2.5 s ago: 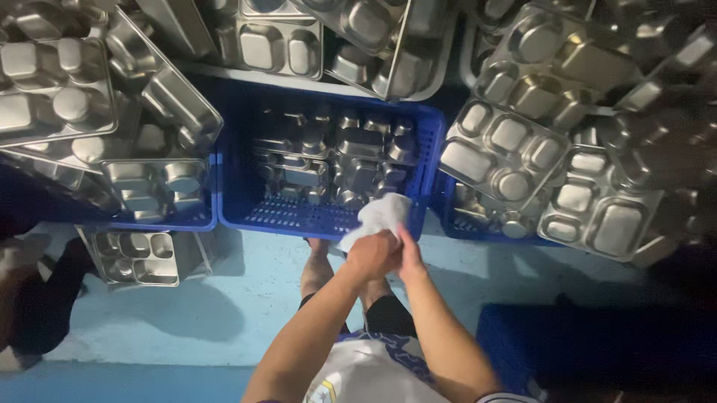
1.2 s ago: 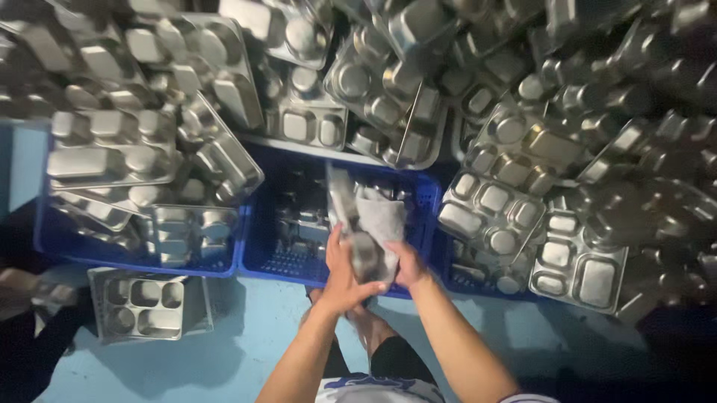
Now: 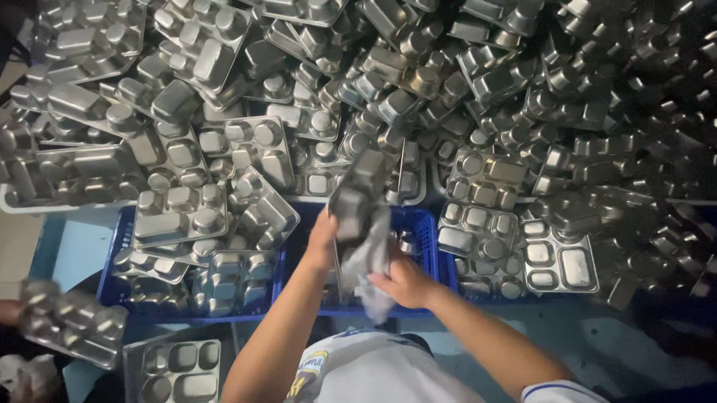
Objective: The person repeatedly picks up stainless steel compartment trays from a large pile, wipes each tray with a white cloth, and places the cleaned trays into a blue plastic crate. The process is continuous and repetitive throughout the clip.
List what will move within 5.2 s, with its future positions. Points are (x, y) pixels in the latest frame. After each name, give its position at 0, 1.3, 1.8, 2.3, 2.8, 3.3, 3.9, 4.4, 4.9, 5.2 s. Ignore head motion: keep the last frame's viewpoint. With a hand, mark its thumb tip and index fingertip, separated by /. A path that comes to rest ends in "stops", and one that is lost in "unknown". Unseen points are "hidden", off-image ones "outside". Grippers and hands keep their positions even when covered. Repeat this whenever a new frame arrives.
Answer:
white cloth: (370, 266) (411, 233) (394, 232) (432, 217) (387, 265) (391, 267) (417, 224) (415, 198) (448, 232) (470, 215)
steel compartment tray: (358, 207) (390, 223) (397, 193) (387, 208) (380, 195) (356, 186) (364, 185) (398, 205) (385, 256) (378, 245)
left hand: (337, 222)/(355, 195) (374, 288)/(383, 209) (374, 266)/(391, 200) (358, 227)/(379, 182) (350, 214)/(363, 176) (305, 190)/(335, 175) (305, 217)/(340, 189) (382, 279)/(393, 214) (354, 298)/(384, 242) (356, 293)/(371, 235)
right hand: (365, 284)/(370, 239) (405, 229)/(413, 213) (370, 268)/(398, 212) (412, 245)/(420, 210) (367, 272)/(371, 241) (390, 289)/(384, 281) (422, 213)/(422, 201) (445, 218)/(421, 184) (450, 163)/(438, 169) (488, 155)/(477, 154)

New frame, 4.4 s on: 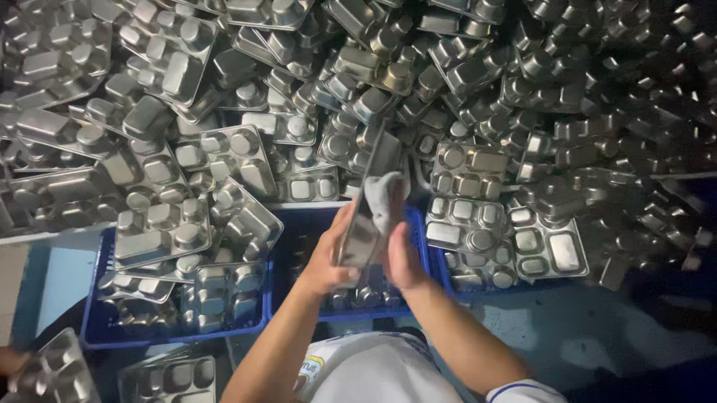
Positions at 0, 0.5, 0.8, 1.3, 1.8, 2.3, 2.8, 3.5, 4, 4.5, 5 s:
white cloth: (384, 199) (427, 230) (445, 212) (432, 211) (385, 175) (345, 247) (362, 280) (304, 326) (288, 384) outside (247, 374)
steel compartment tray: (367, 207) (363, 259) (350, 248) (359, 225) (348, 252) (354, 262) (325, 227) (283, 254) (248, 341) outside outside
left hand: (354, 281)/(365, 216) (327, 302)/(358, 244) (329, 297)/(344, 238) (336, 245)/(320, 206) (320, 258)/(333, 224) (346, 270)/(330, 229) (313, 249)/(288, 221) (284, 277)/(244, 266) (218, 371)/(205, 368) outside outside
right hand: (413, 216)/(390, 184) (423, 162)/(412, 169) (456, 152)/(447, 151) (404, 215)/(410, 210) (361, 225)/(365, 187) (349, 244)/(348, 232) (359, 252)/(353, 237) (309, 346)/(293, 302) (285, 392)/(285, 381) (262, 390)/(265, 387) (238, 385)/(233, 378)

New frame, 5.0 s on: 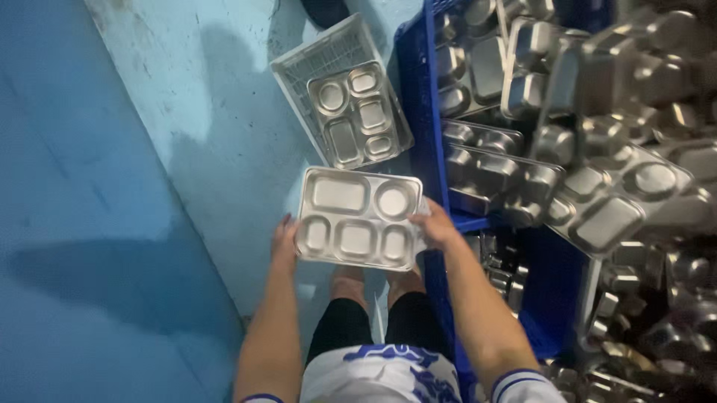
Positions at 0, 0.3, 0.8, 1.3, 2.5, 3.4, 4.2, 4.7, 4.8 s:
white cloth: (421, 224) (407, 171) (389, 149) (382, 140) (399, 168) (480, 325) (446, 313) (476, 353) (482, 346)
steel compartment tray: (358, 218) (373, 215) (375, 188) (370, 180) (340, 125) stops
steel compartment tray: hidden hidden hidden hidden hidden hidden (461, 301) (502, 313) (500, 327)
left hand: (298, 220)/(291, 213) (326, 196)/(327, 193) (336, 150)/(324, 140) (345, 134)/(347, 118) (364, 171)/(351, 153) (474, 329)/(474, 322) (469, 286)/(464, 280) (499, 300)/(499, 295) (507, 308)/(504, 305)
right hand: (410, 217)/(409, 197) (400, 185)/(396, 170) (388, 161)/(387, 151) (380, 152)/(378, 140) (413, 183)/(418, 161) (481, 345)/(481, 331) (443, 338)/(443, 324) (461, 358)/(475, 351) (451, 345)/(477, 338)

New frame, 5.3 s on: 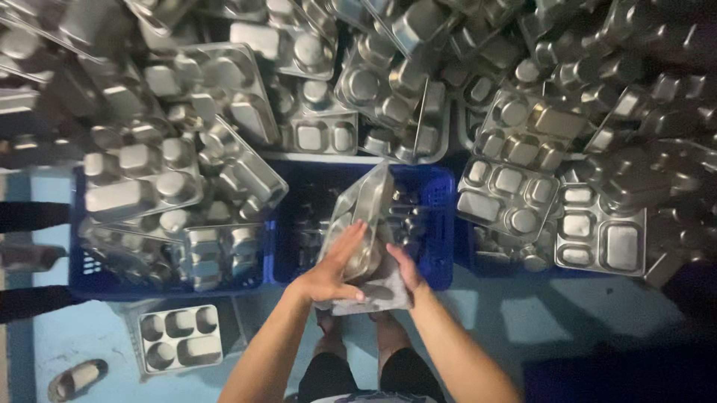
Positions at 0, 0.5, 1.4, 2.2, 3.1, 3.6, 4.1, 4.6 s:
white cloth: (379, 289) (391, 264) (430, 309) (469, 226) (522, 220) (504, 217) (532, 239) (543, 254)
steel compartment tray: (358, 224) (377, 237) (441, 224) (434, 252) (448, 314) (448, 277) (476, 289) (460, 219)
left hand: (366, 298)/(362, 224) (357, 225)/(387, 210) (409, 259)/(426, 214) (392, 261)/(417, 227) (392, 360)/(425, 272) (378, 290)/(411, 257) (437, 331)/(456, 245) (474, 339)/(495, 273)
right hand: (389, 246)/(368, 241) (372, 307)/(371, 277) (414, 339)/(434, 290) (466, 242)/(472, 219) (494, 196)/(479, 160) (482, 244)/(509, 187) (550, 238)/(530, 208) (525, 259)/(517, 227)

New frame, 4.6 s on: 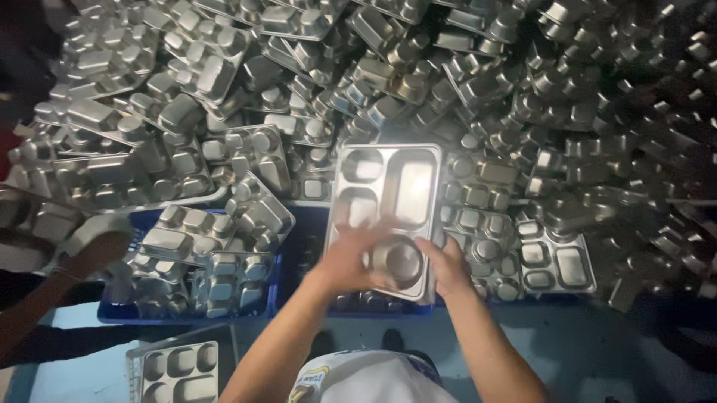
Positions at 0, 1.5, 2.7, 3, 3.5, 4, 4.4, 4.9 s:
white cloth: (439, 241) (376, 258) (412, 197) (374, 275) (332, 324) (273, 354) (236, 355) (239, 365)
steel compartment tray: (384, 221) (391, 232) (382, 246) (350, 257) (272, 323) (238, 389) (238, 400) (227, 399)
left hand: (386, 283)/(389, 229) (371, 234)/(361, 203) (350, 260)/(355, 220) (321, 276)/(327, 236) (213, 357)/(231, 335) outside outside outside
right hand: (425, 242)/(423, 227) (363, 286)/(361, 258) (381, 240)/(400, 201) (367, 249)/(370, 241) (309, 308)/(300, 299) (247, 368)/(247, 346) (226, 378)/(217, 373) (209, 379)/(218, 361)

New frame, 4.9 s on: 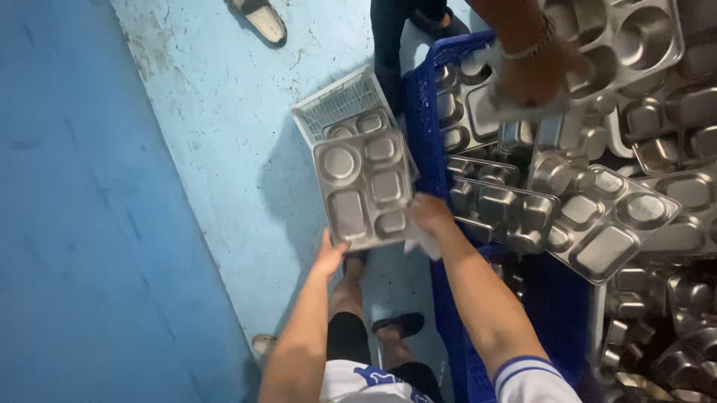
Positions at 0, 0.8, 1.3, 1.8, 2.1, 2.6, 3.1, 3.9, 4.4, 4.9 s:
white cloth: (422, 235) (481, 293) (492, 338) (455, 341) (450, 339) (472, 380) outside outside outside outside
steel compartment tray: (364, 190) (360, 124) (360, 124) (360, 124) hidden hidden hidden hidden hidden hidden
steel compartment tray: hidden hidden (506, 315) (484, 313) (475, 315) (539, 370) outside outside outside outside
left hand: (349, 241)/(326, 227) (476, 278)/(478, 271) (477, 362)/(493, 352) (472, 296)/(468, 286) (455, 296)/(456, 286) outside/(541, 390) outside outside outside outside
right hand: (404, 207)/(417, 202) (508, 304)/(506, 281) (481, 350)/(476, 342) (448, 347)/(452, 339) (441, 348)/(441, 339) (488, 379)/(485, 358) outside outside outside outside

